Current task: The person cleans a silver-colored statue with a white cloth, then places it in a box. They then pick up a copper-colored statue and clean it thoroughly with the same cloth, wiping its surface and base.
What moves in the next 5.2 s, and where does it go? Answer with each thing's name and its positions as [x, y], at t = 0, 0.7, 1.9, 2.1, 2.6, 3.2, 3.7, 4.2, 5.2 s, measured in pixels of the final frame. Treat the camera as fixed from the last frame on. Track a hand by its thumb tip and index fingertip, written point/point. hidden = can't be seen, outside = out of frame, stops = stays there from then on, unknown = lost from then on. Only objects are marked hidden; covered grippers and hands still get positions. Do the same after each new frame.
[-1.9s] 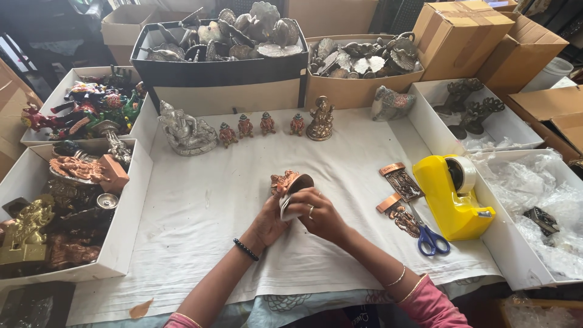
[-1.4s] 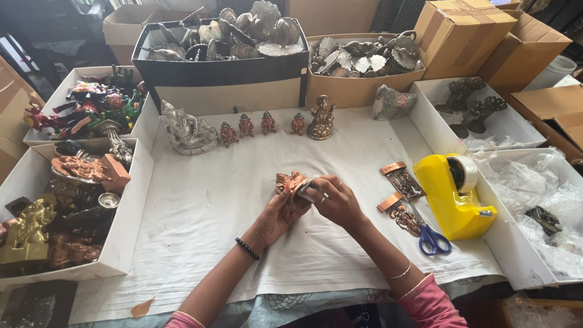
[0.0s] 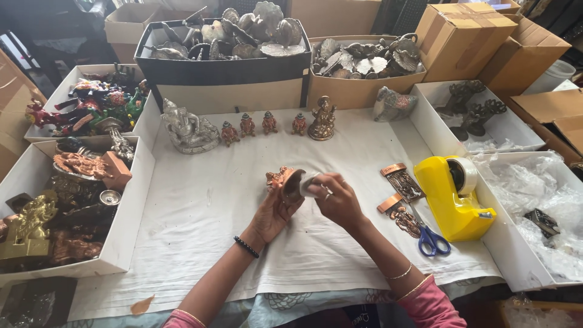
small white cloth: [310, 186] [321, 177] [302, 200] [308, 196] [315, 185] [307, 196] [305, 186] [319, 179] [312, 180]
left hand: [276, 183]/[294, 180] [285, 188]/[292, 178] [286, 190]/[292, 176] [289, 193]/[291, 178] [293, 195]/[294, 180] [278, 185]/[290, 180] [283, 189]/[289, 178] [288, 193]/[288, 178] [281, 186]/[292, 182]
right hand: [314, 193]/[308, 189] [326, 177]/[325, 172] [300, 207]/[296, 195] [314, 189]/[306, 187] [317, 186]/[318, 181] [313, 201]/[303, 203] [305, 196]/[299, 187] [325, 180]/[319, 180] [311, 190]/[315, 183]

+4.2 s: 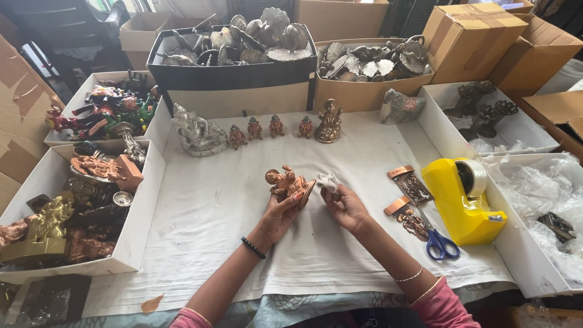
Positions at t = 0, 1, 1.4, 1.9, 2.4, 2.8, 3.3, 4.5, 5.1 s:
small white cloth: [327, 182] [321, 183] [312, 198] [302, 197] [301, 195] [296, 199] [305, 193] [303, 207] [299, 200]
left hand: [297, 196]/[296, 181] [289, 189]/[301, 185] [290, 189]/[301, 187] [288, 188]/[300, 186] [286, 188]/[299, 187] [287, 188]/[298, 189] stops
right hand: [333, 183]/[327, 183] [319, 193]/[323, 186] [313, 205]/[311, 201] [307, 208]/[304, 202] [307, 203]/[306, 196] [304, 208]/[307, 201] [311, 200]/[315, 194] [305, 214]/[305, 210] [304, 208]/[305, 208]

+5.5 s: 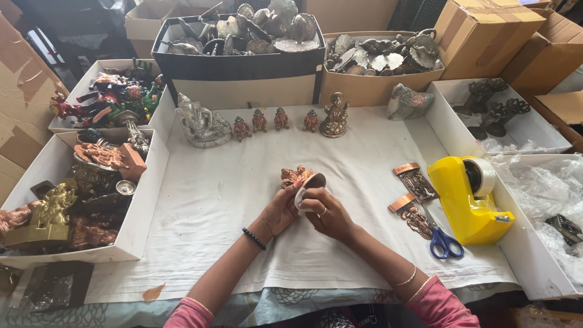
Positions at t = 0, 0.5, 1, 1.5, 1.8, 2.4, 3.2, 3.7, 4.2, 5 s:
small white cloth: [301, 198] [311, 186] [321, 188] [310, 197] [318, 201] [321, 190] [320, 203] [316, 187] [319, 192] [313, 194]
right hand: [305, 206]/[306, 204] [316, 190]/[317, 187] [319, 194]/[318, 191] [308, 202]/[313, 200] [311, 203]/[313, 202] [316, 193]/[320, 192] [309, 201]/[313, 200] [318, 190]/[321, 187] [317, 195]/[317, 190] [311, 199]/[316, 195]

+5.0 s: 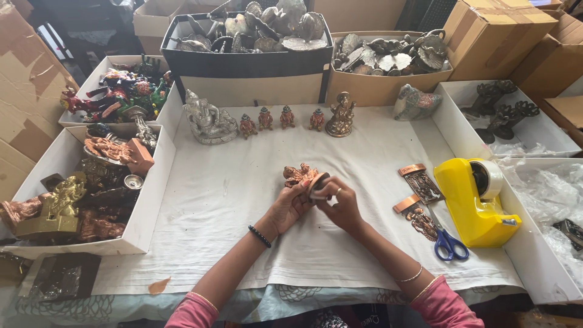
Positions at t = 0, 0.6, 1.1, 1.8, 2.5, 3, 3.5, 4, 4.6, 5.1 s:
small white cloth: [318, 192] [323, 190] [317, 189] [329, 200] [314, 188] [316, 205] [319, 192] [324, 198] [321, 185] [322, 182]
right hand: [316, 196]/[321, 193] [320, 194]/[321, 189] [319, 193]/[322, 184] [315, 197]/[317, 191] [321, 191]/[319, 187] [322, 194]/[321, 200] [327, 192]/[325, 193] [325, 193]/[319, 195] [326, 186]/[327, 178] [324, 190]/[322, 188]

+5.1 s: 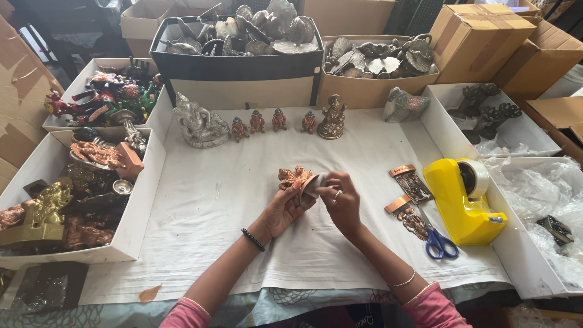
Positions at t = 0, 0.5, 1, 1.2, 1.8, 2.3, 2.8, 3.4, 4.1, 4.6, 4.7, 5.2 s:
small white cloth: [315, 184] [312, 186] [314, 185] [317, 183] [306, 196] [312, 194] [317, 183] [321, 183] [315, 191] [317, 184] [324, 184] [309, 195]
right hand: [317, 192]/[316, 190] [311, 195]/[318, 178] [325, 190]/[322, 189] [325, 190]/[317, 184] [312, 201]/[309, 199] [312, 203]/[310, 189] [322, 188]/[321, 181] [324, 188]/[325, 177] [317, 196]/[321, 183] [323, 188]/[319, 182] [324, 191]/[318, 183] [311, 197]/[308, 185]

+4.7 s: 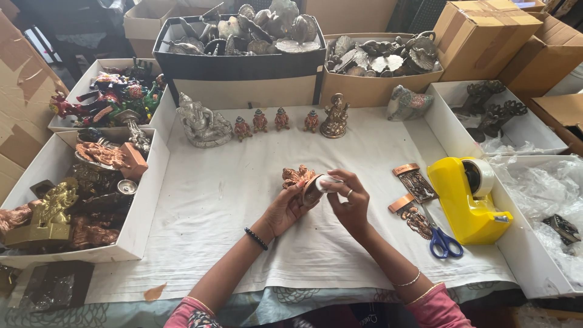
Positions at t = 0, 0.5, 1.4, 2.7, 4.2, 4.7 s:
small white cloth: [328, 183] [313, 194] [325, 185] [316, 183] [312, 188] [328, 173]
right hand: [327, 190]/[322, 182] [314, 196]/[311, 184] [331, 183]/[321, 186] [317, 188]/[320, 179] [312, 197]/[315, 186] [329, 180]/[325, 168]

